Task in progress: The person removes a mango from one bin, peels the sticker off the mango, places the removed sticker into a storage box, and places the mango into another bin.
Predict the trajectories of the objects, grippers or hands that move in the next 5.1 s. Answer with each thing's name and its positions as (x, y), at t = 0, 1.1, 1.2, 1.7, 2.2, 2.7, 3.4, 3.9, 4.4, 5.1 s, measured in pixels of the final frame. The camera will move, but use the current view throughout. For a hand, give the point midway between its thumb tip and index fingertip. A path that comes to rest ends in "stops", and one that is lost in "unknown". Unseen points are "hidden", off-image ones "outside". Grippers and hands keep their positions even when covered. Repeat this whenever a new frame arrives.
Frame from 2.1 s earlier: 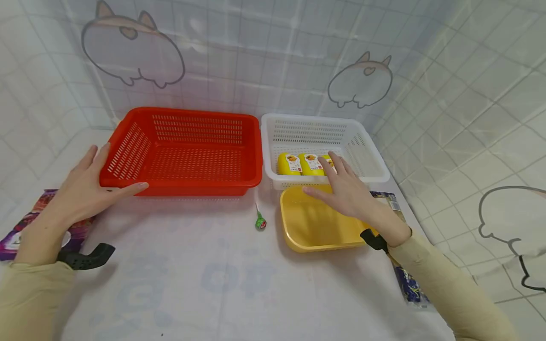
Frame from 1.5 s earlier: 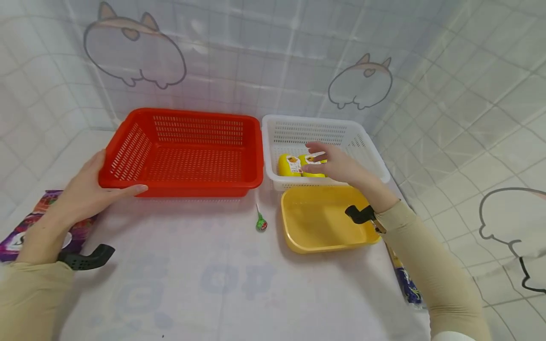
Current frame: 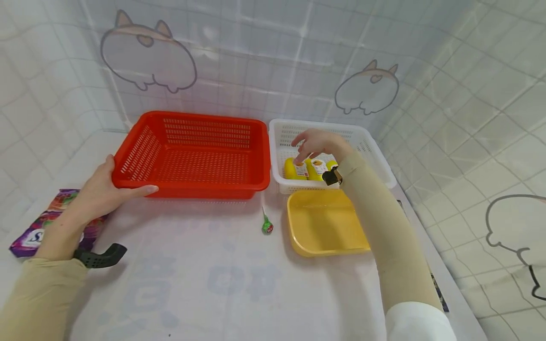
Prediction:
white fruit label sticker: (300, 169) (300, 169) (300, 169) (293, 166) (290, 167) (286, 166) stops
right hand: (284, 154) (283, 167) (283, 167) (281, 169) (279, 169) (278, 169) (277, 170) (275, 170) (276, 168) (277, 161)

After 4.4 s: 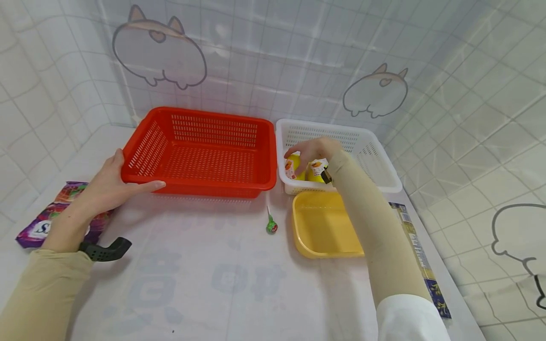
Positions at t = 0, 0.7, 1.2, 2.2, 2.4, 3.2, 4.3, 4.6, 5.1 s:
yellow mango: (295, 168) (296, 166) (296, 162) (299, 160) (301, 160) (304, 157) (293, 185) (287, 198) (280, 211)
white fruit label sticker: (289, 168) (290, 165) (292, 160) (298, 156) (300, 156) (305, 152) (295, 181) (289, 193) (282, 207)
right hand: (282, 168) (283, 161) (286, 155) (293, 150) (295, 148) (301, 144) (292, 172) (286, 183) (278, 196)

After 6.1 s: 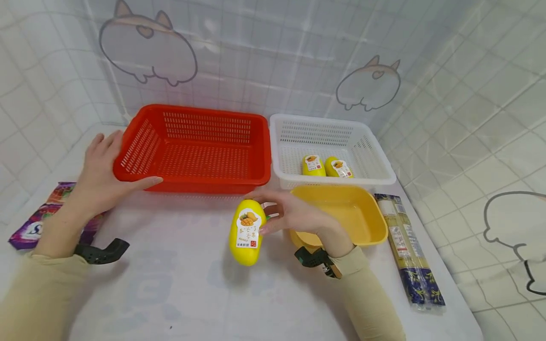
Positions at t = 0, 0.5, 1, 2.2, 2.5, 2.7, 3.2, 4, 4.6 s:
yellow mango: (247, 232) (241, 235) (238, 232) (236, 239) stops
left hand: (131, 155) (203, 209) (227, 231) (228, 237) stops

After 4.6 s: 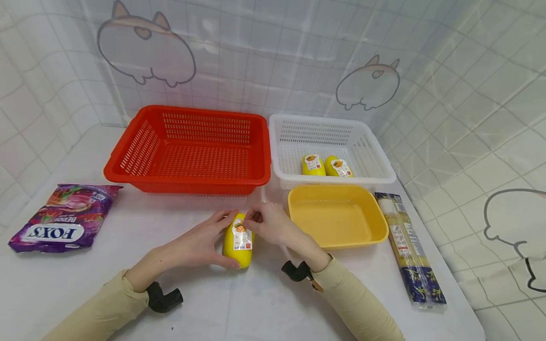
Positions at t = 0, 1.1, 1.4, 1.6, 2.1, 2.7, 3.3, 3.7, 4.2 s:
white fruit label sticker: (242, 234) (243, 235) (244, 235) (244, 235) (243, 235) (243, 234) (244, 231) (248, 226) (249, 224)
right hand: (236, 225) (236, 225) (236, 225) (236, 225) (236, 225) (237, 225) (238, 220) (240, 217) (241, 216)

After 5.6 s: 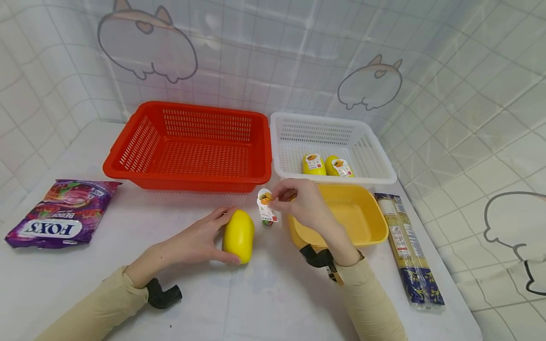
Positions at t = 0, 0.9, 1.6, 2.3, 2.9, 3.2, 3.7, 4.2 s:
white fruit label sticker: (267, 205) (293, 200) (307, 207) (307, 215) (305, 217) stops
right hand: (263, 205) (289, 205) (304, 212) (301, 219) stops

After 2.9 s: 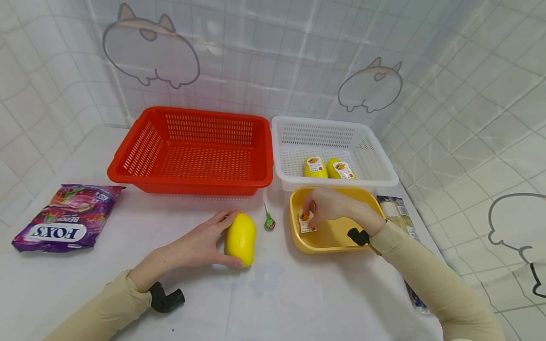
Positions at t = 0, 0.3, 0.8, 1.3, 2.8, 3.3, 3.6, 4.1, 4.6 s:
right hand: (301, 224) (301, 224) (301, 225) (301, 225) (304, 226) (308, 227) (307, 227) (298, 224) (263, 224)

